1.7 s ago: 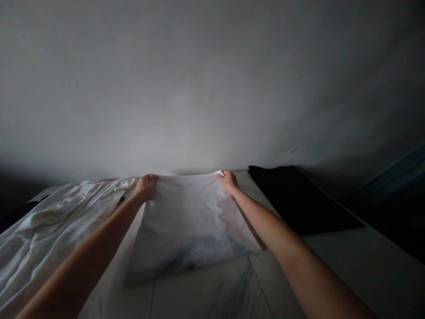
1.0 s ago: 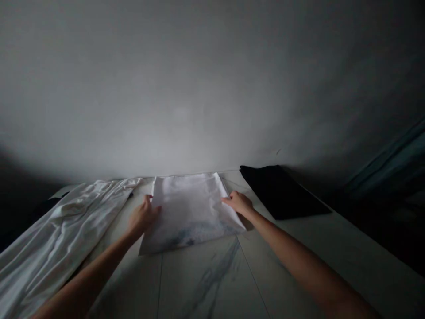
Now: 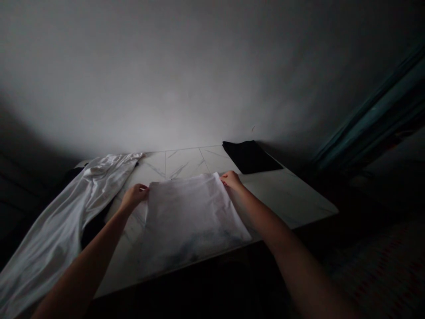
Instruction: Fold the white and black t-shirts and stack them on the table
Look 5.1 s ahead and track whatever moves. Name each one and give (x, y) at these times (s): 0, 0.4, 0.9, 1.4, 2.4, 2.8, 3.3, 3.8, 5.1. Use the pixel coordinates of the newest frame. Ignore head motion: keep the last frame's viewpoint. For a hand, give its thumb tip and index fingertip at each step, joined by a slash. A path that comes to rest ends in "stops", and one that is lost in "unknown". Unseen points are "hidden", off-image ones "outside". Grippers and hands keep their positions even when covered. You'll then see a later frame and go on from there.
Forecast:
left hand: (149, 188)/(147, 190) (153, 186)/(152, 184) (153, 190)/(153, 188) (155, 187)/(148, 190) (175, 205)/(173, 191) (167, 195)/(159, 184) (187, 205)/(185, 192) (173, 248)/(172, 226) (172, 203)/(169, 188)
right hand: (220, 178)/(220, 182) (215, 177)/(215, 174) (216, 173)/(220, 174) (215, 177)/(218, 173) (203, 194)/(204, 181) (209, 185)/(212, 175) (187, 201)/(188, 190) (214, 225)/(221, 206) (206, 196)/(207, 183)

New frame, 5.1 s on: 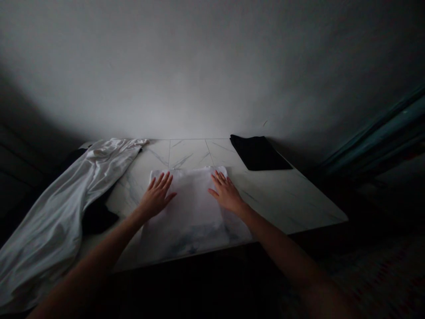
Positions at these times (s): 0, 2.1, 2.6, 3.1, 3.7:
folded white t-shirt with gray-blue print: (192, 210) (196, 191) (277, 187) (263, 149) (256, 156)
right hand: (209, 190)/(211, 177) (229, 173)/(230, 178) (322, 167)/(320, 169) (289, 125)/(290, 128) (268, 138)/(275, 136)

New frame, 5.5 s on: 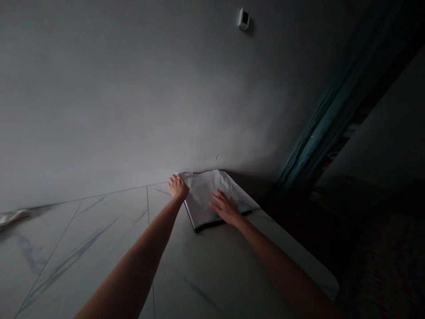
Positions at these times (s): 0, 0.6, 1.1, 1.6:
left hand: (185, 185)/(180, 178) (202, 206)/(193, 195) (176, 279)/(172, 243) outside
right hand: (209, 205)/(209, 198) (211, 198)/(217, 192) unknown

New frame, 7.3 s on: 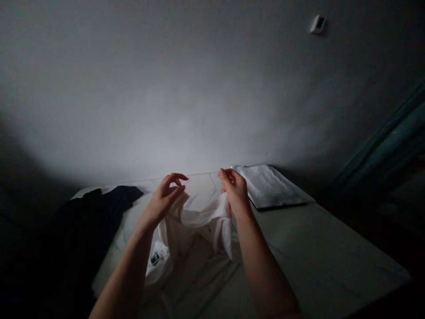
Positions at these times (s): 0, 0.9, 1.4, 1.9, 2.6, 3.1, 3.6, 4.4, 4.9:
white t-shirt with small black logo: (193, 253) (194, 243) (177, 218) (198, 164) (180, 145) outside (195, 300) (193, 243) (192, 235)
left hand: (187, 187)/(188, 182) (198, 198)/(199, 203) (115, 122)/(118, 125) outside outside unknown
right hand: (218, 167)/(220, 176) (199, 202)/(201, 201) (233, 118)/(240, 126) outside (292, 4)/(297, 35) unknown

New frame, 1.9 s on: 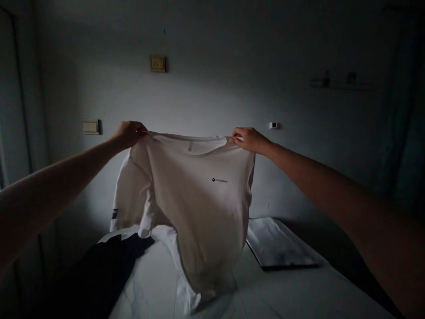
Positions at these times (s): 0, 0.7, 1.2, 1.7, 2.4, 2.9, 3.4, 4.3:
white t-shirt with small black logo: (199, 213) (190, 202) outside outside (197, 314) (197, 301) (198, 297) outside
left hand: (146, 131)/(145, 131) (148, 139)/(142, 139) unknown
right hand: (231, 134)/(231, 135) (236, 146)/(245, 150) (367, 282)/(352, 265) (253, 215)/(260, 218) (228, 229)/(227, 231) (225, 224)/(225, 224) (221, 222)/(219, 223) outside/(285, 318)

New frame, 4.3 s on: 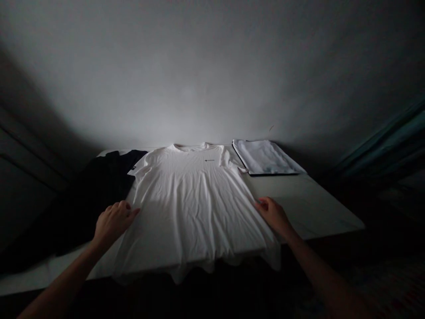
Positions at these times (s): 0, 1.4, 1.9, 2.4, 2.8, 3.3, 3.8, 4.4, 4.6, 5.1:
white t-shirt with small black logo: (194, 204) (188, 212) (192, 202) (191, 193) (192, 191) (192, 191) (189, 195) (183, 196) stops
right hand: (256, 203)/(257, 201) (285, 256)/(286, 255) (218, 188)/(214, 179) (223, 147)/(224, 146) (212, 146)/(212, 146) (211, 144)/(210, 145) (173, 147)/(176, 148) (175, 146)/(177, 147) (176, 145)/(178, 147) (158, 157)/(156, 152)

